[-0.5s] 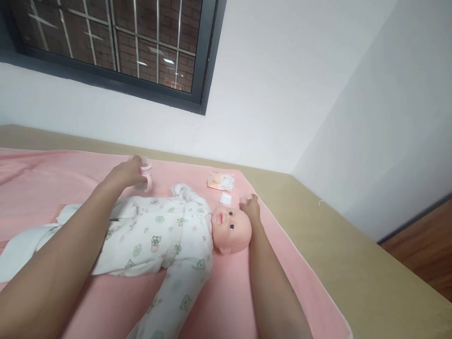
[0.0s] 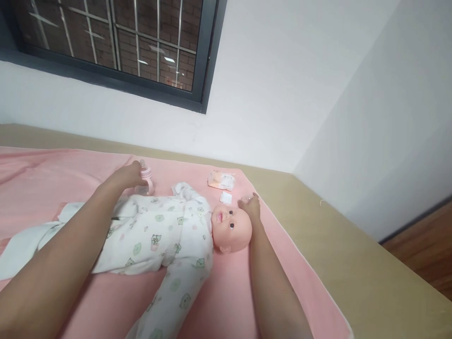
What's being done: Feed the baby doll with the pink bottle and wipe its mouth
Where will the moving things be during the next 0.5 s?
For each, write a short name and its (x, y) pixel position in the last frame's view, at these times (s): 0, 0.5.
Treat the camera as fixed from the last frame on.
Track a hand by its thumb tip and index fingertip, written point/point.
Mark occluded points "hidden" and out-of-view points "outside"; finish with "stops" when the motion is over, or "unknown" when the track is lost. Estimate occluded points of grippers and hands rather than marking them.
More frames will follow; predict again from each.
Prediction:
clear bottle cap: (245, 200) (254, 195)
left hand: (146, 186)/(142, 171) (178, 161)/(172, 146)
right hand: (241, 202)/(254, 194) (252, 192)/(255, 189)

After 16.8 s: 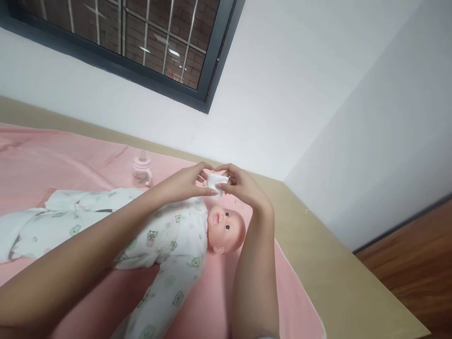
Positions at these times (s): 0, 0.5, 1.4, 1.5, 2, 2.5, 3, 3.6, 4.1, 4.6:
folded white wipe: (217, 183) (210, 189) (209, 216) (209, 216) (208, 214) (209, 210) (210, 209) (214, 212) (208, 211) (207, 214)
left hand: (218, 192)/(215, 173) (213, 199)/(213, 178) (215, 217)/(213, 215) (214, 218)/(214, 216) (210, 216)/(212, 215) (210, 212)/(215, 214) (210, 209)/(219, 212) (211, 213)/(222, 215) (212, 214)/(215, 215) (208, 217)/(215, 218)
right hand: (219, 187)/(215, 173) (214, 191)/(209, 175) (223, 196)/(220, 196) (222, 197)/(221, 196) (224, 195)/(224, 197) (223, 194)/(223, 193) stops

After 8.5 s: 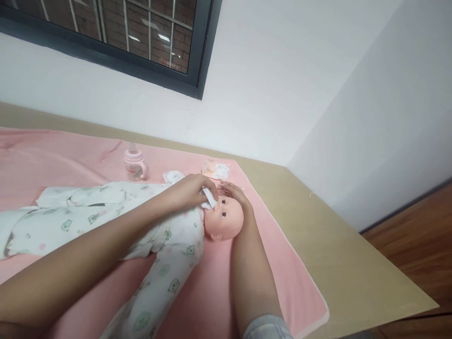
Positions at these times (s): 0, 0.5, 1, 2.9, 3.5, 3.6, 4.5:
pink baby bottle: (134, 163) (134, 163) (134, 163) (132, 162) (176, 157) (187, 162) (191, 163)
clear bottle cap: hidden hidden hidden (242, 188) (243, 141) (231, 138) (204, 143)
folded white wipe: (209, 200) (201, 178) (220, 168) (220, 188) (220, 188) (220, 188) hidden
left hand: (204, 198)/(217, 202) (202, 178)/(205, 163) (155, 134)/(152, 123) (138, 167)/(133, 155) (182, 162)/(182, 139) (191, 170)/(194, 140) (199, 173)/(196, 133)
right hand: (221, 182)/(221, 184) (228, 181)/(220, 179) (226, 170)/(226, 170) (240, 187)/(249, 180) (236, 143)/(247, 130) (224, 142)/(235, 124) (186, 175)/(204, 124)

